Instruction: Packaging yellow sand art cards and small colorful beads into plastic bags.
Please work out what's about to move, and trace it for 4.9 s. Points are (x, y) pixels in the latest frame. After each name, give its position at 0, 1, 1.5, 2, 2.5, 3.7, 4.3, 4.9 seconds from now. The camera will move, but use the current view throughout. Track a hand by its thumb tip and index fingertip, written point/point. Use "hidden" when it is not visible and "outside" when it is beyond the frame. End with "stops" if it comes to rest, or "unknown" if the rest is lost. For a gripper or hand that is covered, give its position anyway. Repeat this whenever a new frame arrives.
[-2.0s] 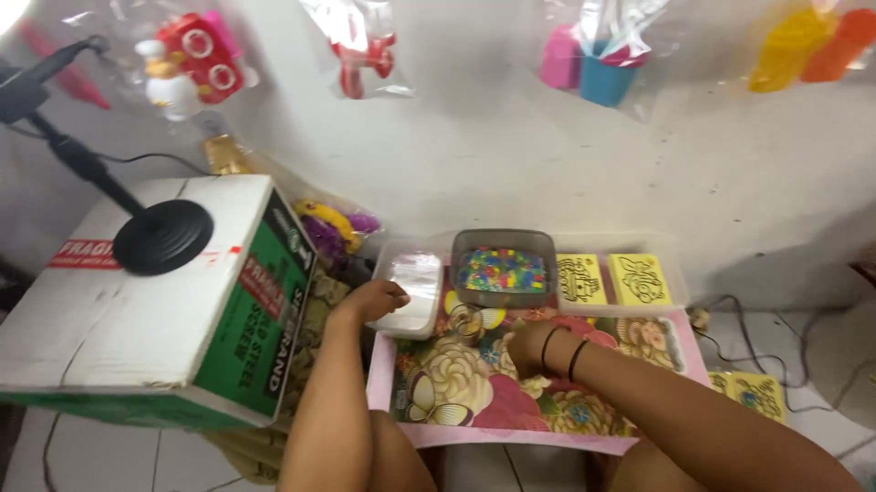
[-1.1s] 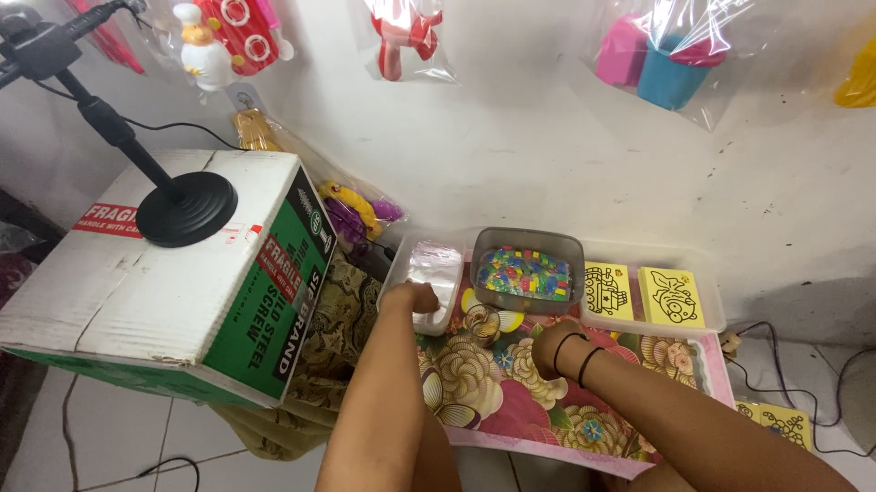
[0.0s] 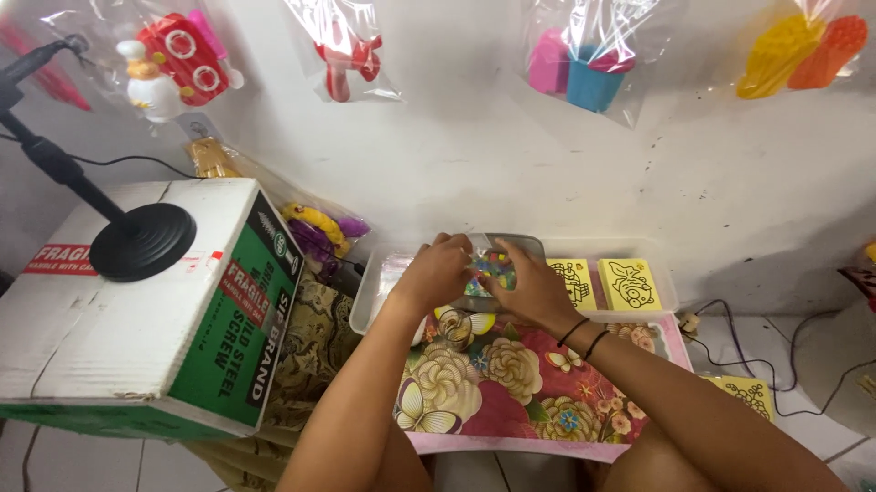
clear plastic bag: (482, 267) (482, 258) (484, 258) (483, 266) (489, 260) (487, 278) (487, 285) (478, 287)
yellow fish sand art card: (630, 284) (630, 284) (630, 284) (630, 284) (630, 284) (630, 284) (623, 281) (628, 266)
left hand: (468, 274)/(464, 270) (478, 262)/(454, 227) (477, 263)/(471, 266) (477, 268)/(469, 272) (483, 263)/(476, 273) (466, 287)/(456, 286) (466, 294)/(458, 295) (461, 295)/(453, 297)
right hand: (487, 282)/(495, 242) (504, 273)/(497, 240) (491, 268)/(486, 251) (500, 255)/(497, 270) (506, 247)/(508, 271) (604, 282)/(603, 280) (619, 305)/(629, 290) (644, 240)/(623, 241)

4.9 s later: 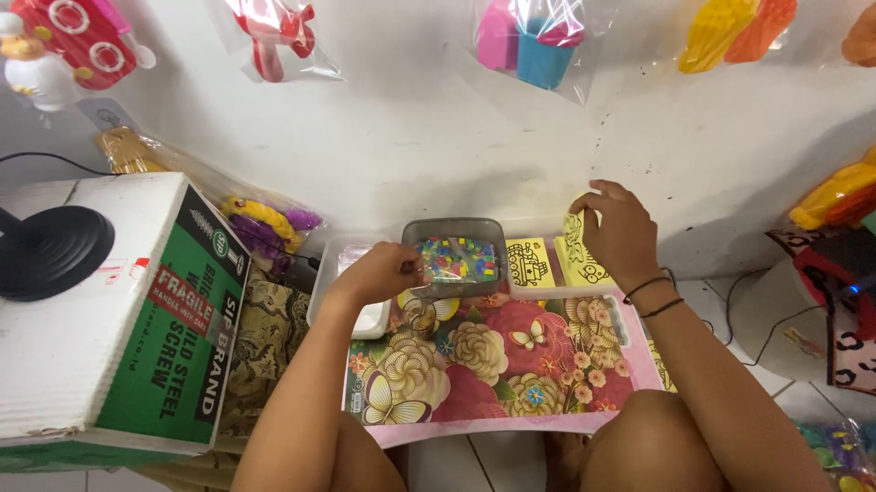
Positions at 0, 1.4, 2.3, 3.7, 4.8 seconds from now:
yellow fish sand art card: (580, 239) (470, 254) (429, 285) (456, 249) (463, 231)
right hand: (593, 211)/(574, 214) (499, 252)/(463, 219) (465, 279)/(435, 247) (510, 233)/(504, 223) (516, 231)/(517, 221)

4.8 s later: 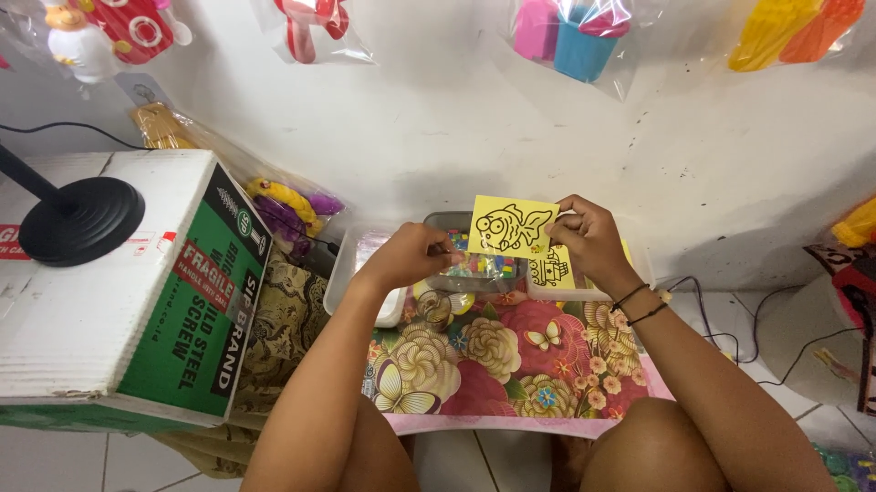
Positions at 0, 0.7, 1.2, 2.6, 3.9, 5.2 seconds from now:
clear plastic bag: (468, 277) (461, 267) (467, 269) (467, 278) (462, 272) (443, 253)
yellow fish sand art card: (513, 227) (513, 240) (500, 250) (480, 270) (451, 278) (428, 259)
left hand: (448, 263)/(449, 262) (445, 253)/(448, 250) (449, 255)/(451, 257) (464, 258)/(461, 260) (462, 245)/(461, 247) (414, 268)/(415, 257)
right hand: (550, 229)/(552, 218) (550, 230)/(545, 216) (540, 236)/(529, 219) (512, 243)/(503, 223) (498, 268)/(483, 242) (487, 281)/(487, 271)

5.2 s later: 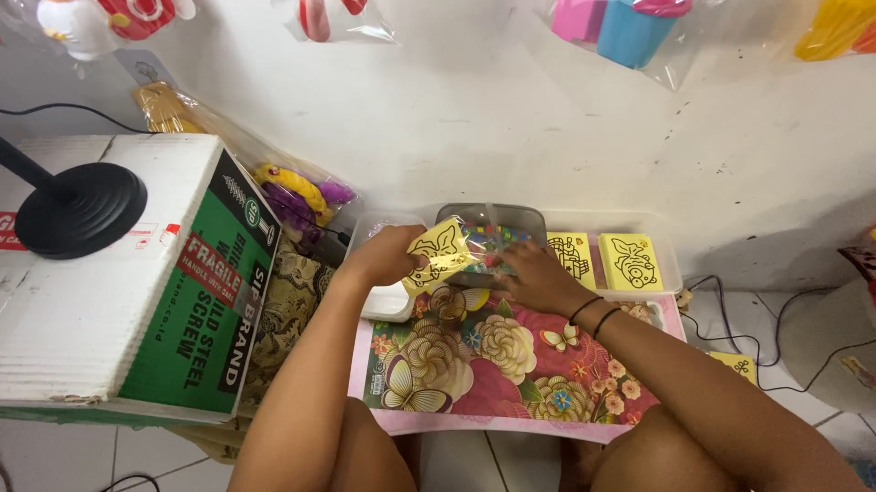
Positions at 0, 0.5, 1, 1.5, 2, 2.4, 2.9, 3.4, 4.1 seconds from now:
clear plastic bag: (454, 247) (457, 253) (461, 254) (461, 255) (461, 254) (467, 262) (476, 279) (481, 283) (490, 296)
yellow fish sand art card: (438, 253) (441, 260) (445, 262) (445, 262) (442, 263) (444, 271) (459, 288) (467, 290) (472, 305)
small bunch of colorful beads: hidden hidden hidden (500, 260) (519, 244) (531, 242) (509, 254) (492, 267) (484, 282)
left hand: (424, 262)/(425, 250) (427, 265)/(432, 252) (432, 266)/(440, 252) (432, 266)/(438, 254) (428, 272)/(437, 251) (429, 280)/(436, 260) (443, 295)/(454, 277) (456, 290)/(464, 285) (465, 294)/(471, 289)
right hand: (499, 277)/(498, 267) (494, 294)/(494, 272) (494, 293)/(493, 274) (491, 287)/(493, 279) (526, 248)/(516, 239) (544, 240)/(534, 207) (529, 260)/(515, 222) (515, 261)/(509, 221) (498, 289)/(512, 285)

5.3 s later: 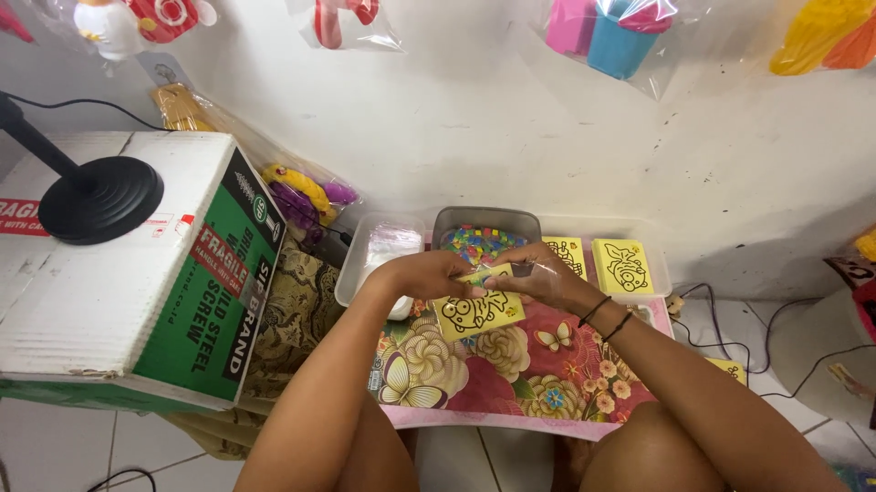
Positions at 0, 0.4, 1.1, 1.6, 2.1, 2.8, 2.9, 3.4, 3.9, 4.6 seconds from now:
clear plastic bag: (495, 295) (507, 282) (502, 288) (475, 237) (461, 209) (474, 235) (476, 237) stops
yellow fish sand art card: (478, 302) (489, 289) (486, 294) (458, 240) (444, 215) (456, 237) (457, 239) stops
small bunch of colorful beads: (478, 277) (485, 267) (478, 275) (445, 226) (428, 206) (444, 223) (444, 225) stops
left hand: (472, 289)/(468, 293) (466, 288)/(472, 283) (464, 293)/(470, 286) (438, 237)/(440, 233) (422, 219)/(424, 214) (432, 234)/(440, 230) (434, 236)/(441, 230) stops
right hand: (488, 284)/(489, 281) (497, 271)/(505, 270) (485, 278)/(509, 281) (495, 249)/(509, 275) (509, 239)/(509, 277) (467, 322)/(456, 312) (466, 320)/(459, 314) (462, 307)/(462, 307) (488, 294)/(487, 289) (493, 324)/(497, 320)

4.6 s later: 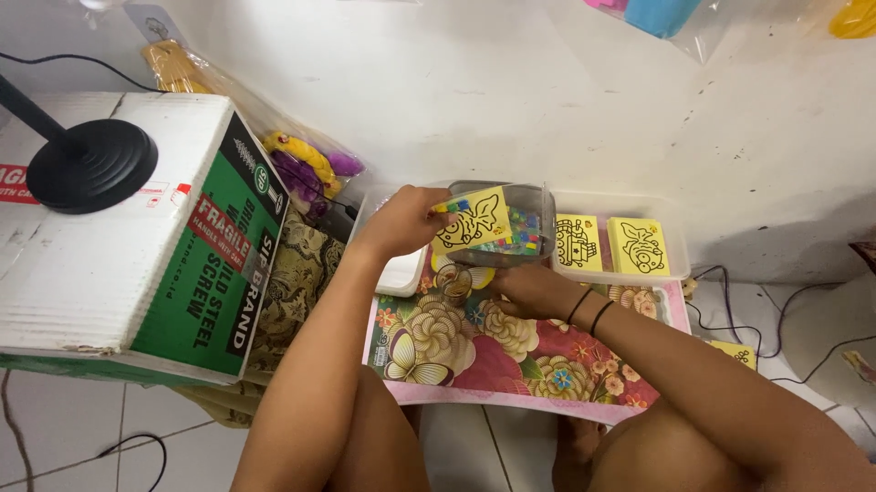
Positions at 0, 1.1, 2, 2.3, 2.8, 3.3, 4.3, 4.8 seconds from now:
clear plastic bag: (490, 219) (489, 220) (490, 223) (489, 223) (492, 222) (492, 219) (478, 243) (485, 257)
yellow fish sand art card: (471, 220) (470, 222) (471, 225) (471, 224) (473, 223) (473, 221) (458, 246) (468, 259)
small bunch of colorful beads: (456, 206) (456, 208) (456, 210) (456, 210) (459, 209) (460, 208) (447, 227) (457, 239)
left hand: (448, 216)/(455, 212) (449, 218)/(455, 211) (449, 221)/(455, 214) (450, 222)/(456, 215) (451, 222)/(457, 214) (451, 220)/(457, 212) (437, 239)/(448, 233) (444, 254)/(452, 247)
right hand: (501, 304)/(505, 300) (514, 303)/(515, 298) (534, 322)/(532, 317) (522, 321)/(524, 317) (506, 307)/(507, 308) (507, 308)/(514, 309) (548, 260)/(546, 254) (546, 258)/(546, 257)

